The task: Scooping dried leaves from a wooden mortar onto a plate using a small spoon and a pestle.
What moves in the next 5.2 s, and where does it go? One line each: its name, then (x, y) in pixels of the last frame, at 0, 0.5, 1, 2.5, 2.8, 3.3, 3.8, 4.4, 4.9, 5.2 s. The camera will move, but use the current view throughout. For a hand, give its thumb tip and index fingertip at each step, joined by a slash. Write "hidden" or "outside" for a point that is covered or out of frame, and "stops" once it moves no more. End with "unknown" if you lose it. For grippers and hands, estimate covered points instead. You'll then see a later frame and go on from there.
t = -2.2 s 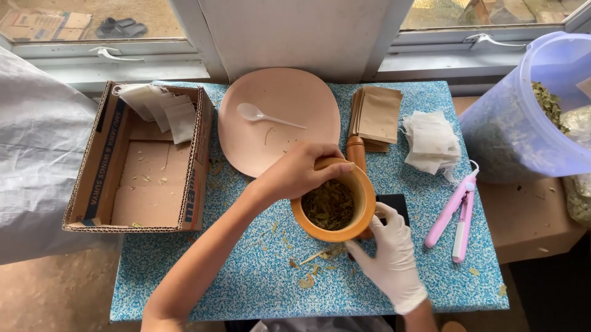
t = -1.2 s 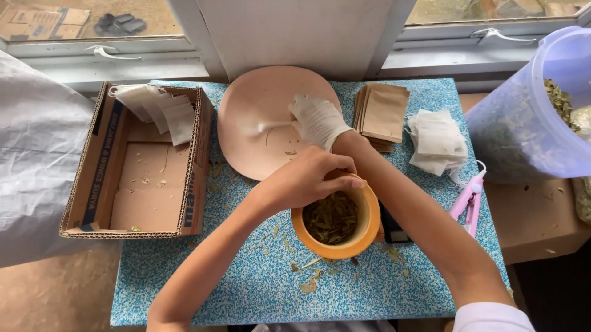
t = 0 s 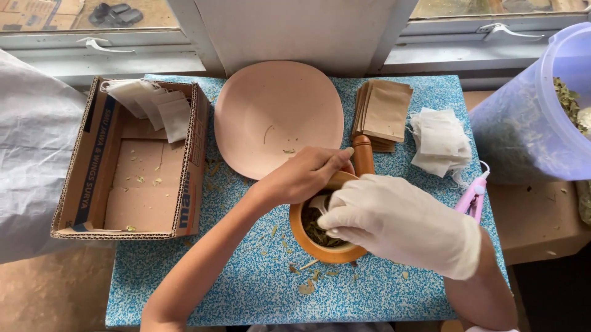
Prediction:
small white plastic spoon: (322, 207) (329, 203) (337, 202) (339, 109) (319, 120) (314, 199) (334, 208) (328, 200) (342, 187) (351, 169)
left hand: (352, 151)/(349, 183) (352, 153)/(347, 184) (344, 150)/(352, 178) (284, 155)/(268, 174) (298, 165)/(276, 179) (309, 189)/(281, 197) (308, 188)/(280, 196) (308, 187)/(280, 197) (310, 188)/(281, 196) (308, 188)/(286, 197)
right hand: (332, 225)/(338, 231) (341, 206)/(366, 219) (344, 183)/(333, 186) (373, 84)/(363, 91) (334, 126)/(322, 115) (332, 208)/(324, 204) (335, 194)/(337, 209) (334, 173)/(331, 190) (355, 151)/(349, 168) (376, 126)/(365, 142)

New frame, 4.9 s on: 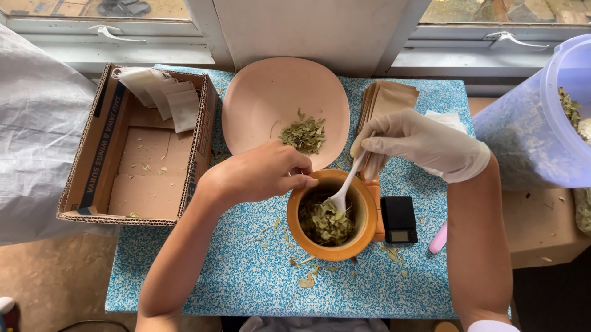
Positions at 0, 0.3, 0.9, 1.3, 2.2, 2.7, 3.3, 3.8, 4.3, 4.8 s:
small white plastic spoon: (350, 178) (360, 161) (342, 111) (341, 185) (334, 191) (343, 168) (360, 105) (343, 108) (328, 181) (334, 192)
round wooden mortar: (331, 215) (331, 215) (331, 215) (331, 215) (327, 213) (323, 203) stops
left hand: (316, 181)/(287, 187) (314, 181)/(291, 189) (315, 180)/(293, 189) (314, 181)/(293, 189) (308, 183)/(309, 181) (303, 171)/(309, 167) (306, 175)/(295, 177) (308, 175)/(297, 174) (308, 171)/(294, 178) (303, 170)/(302, 176)
right hand: (362, 145)/(356, 162) (384, 122)/(372, 138) (361, 109)/(346, 106) (364, 193)/(342, 187) (346, 171)/(336, 182) (357, 138)/(350, 150) (396, 76)/(388, 87) (373, 103)/(362, 98) (342, 176)/(333, 176) (343, 173)/(338, 188)

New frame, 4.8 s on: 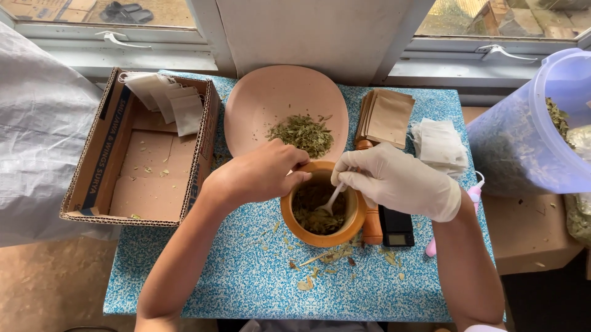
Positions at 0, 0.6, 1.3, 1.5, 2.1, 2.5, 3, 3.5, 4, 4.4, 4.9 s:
small white plastic spoon: (334, 195) (337, 181) (362, 129) (357, 105) (350, 109) (333, 175) (319, 214) (336, 186) (346, 156) (359, 97) (344, 106)
left hand: (305, 174)/(303, 179) (305, 174)/(304, 178) (308, 174)/(290, 181) (307, 174)/(304, 178) (309, 174)/(301, 179) (310, 174)/(298, 178) (310, 174)/(294, 181) (305, 172)/(304, 177) (306, 174)/(306, 176) (310, 175)/(292, 181) (310, 175)/(296, 179)
right hand: (344, 176)/(338, 191) (350, 152)/(341, 166) (394, 99)/(384, 108) (390, 88)/(377, 91) (393, 102)/(382, 96) (347, 170)/(333, 162) (328, 211)/(322, 208) (345, 155)/(338, 167) (369, 117)/(358, 128) (398, 77)/(389, 82) (374, 104)/(365, 96)

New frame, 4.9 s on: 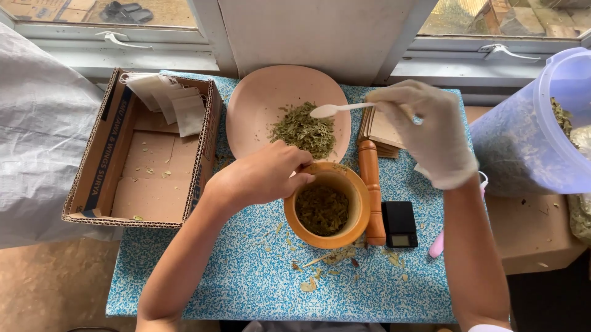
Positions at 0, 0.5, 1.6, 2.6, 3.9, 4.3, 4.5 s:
small white plastic spoon: (347, 107) (313, 196) (336, 200) (347, 167) (362, 154) (341, 189) (348, 186)
left hand: (313, 176)/(299, 180) (312, 176)/(297, 182) (307, 175)/(305, 178) (308, 175)/(306, 177) (309, 179)/(296, 179) (311, 207)/(308, 166) (310, 207)/(318, 164)
right hand: (377, 104)/(369, 97) (323, 202)/(318, 204) (345, 184)/(341, 197) (364, 134)/(360, 149) (410, 140)/(404, 134) (362, 192)/(346, 183) (365, 191)/(354, 185)

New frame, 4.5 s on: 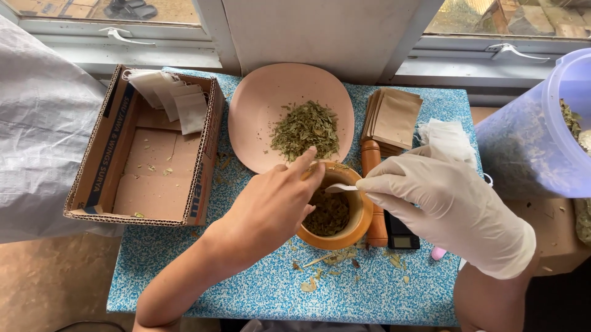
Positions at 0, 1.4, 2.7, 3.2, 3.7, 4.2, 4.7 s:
small white plastic spoon: (350, 188) (333, 220) (323, 189) (340, 208) (347, 216) (336, 211) (337, 199)
left hand: (312, 208)/(320, 164) (303, 184)/(325, 165) stops
right hand: (368, 194)/(357, 187) (355, 225)/(331, 221) (353, 183)/(341, 184) (359, 203)/(355, 209) (368, 218)/(378, 229) (345, 199)/(365, 218) (354, 175)/(337, 183)

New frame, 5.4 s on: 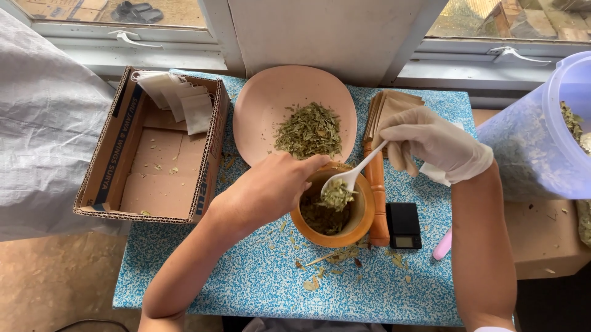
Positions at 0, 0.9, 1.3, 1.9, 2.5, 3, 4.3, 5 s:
small white plastic spoon: (361, 166) (354, 117) (322, 188) (329, 198) (339, 189) (347, 216) (338, 200) (349, 173)
left hand: (304, 184)/(327, 163) (309, 188)/(300, 183) (308, 188)/(298, 180) (310, 189)/(301, 180) stops
right hand: (379, 135)/(377, 155) (399, 114)/(386, 110) (334, 191)/(328, 191) (344, 204)/(343, 208) (367, 197)/(344, 185) (355, 210)/(384, 223) (341, 189)/(335, 197) (359, 155)/(355, 156)

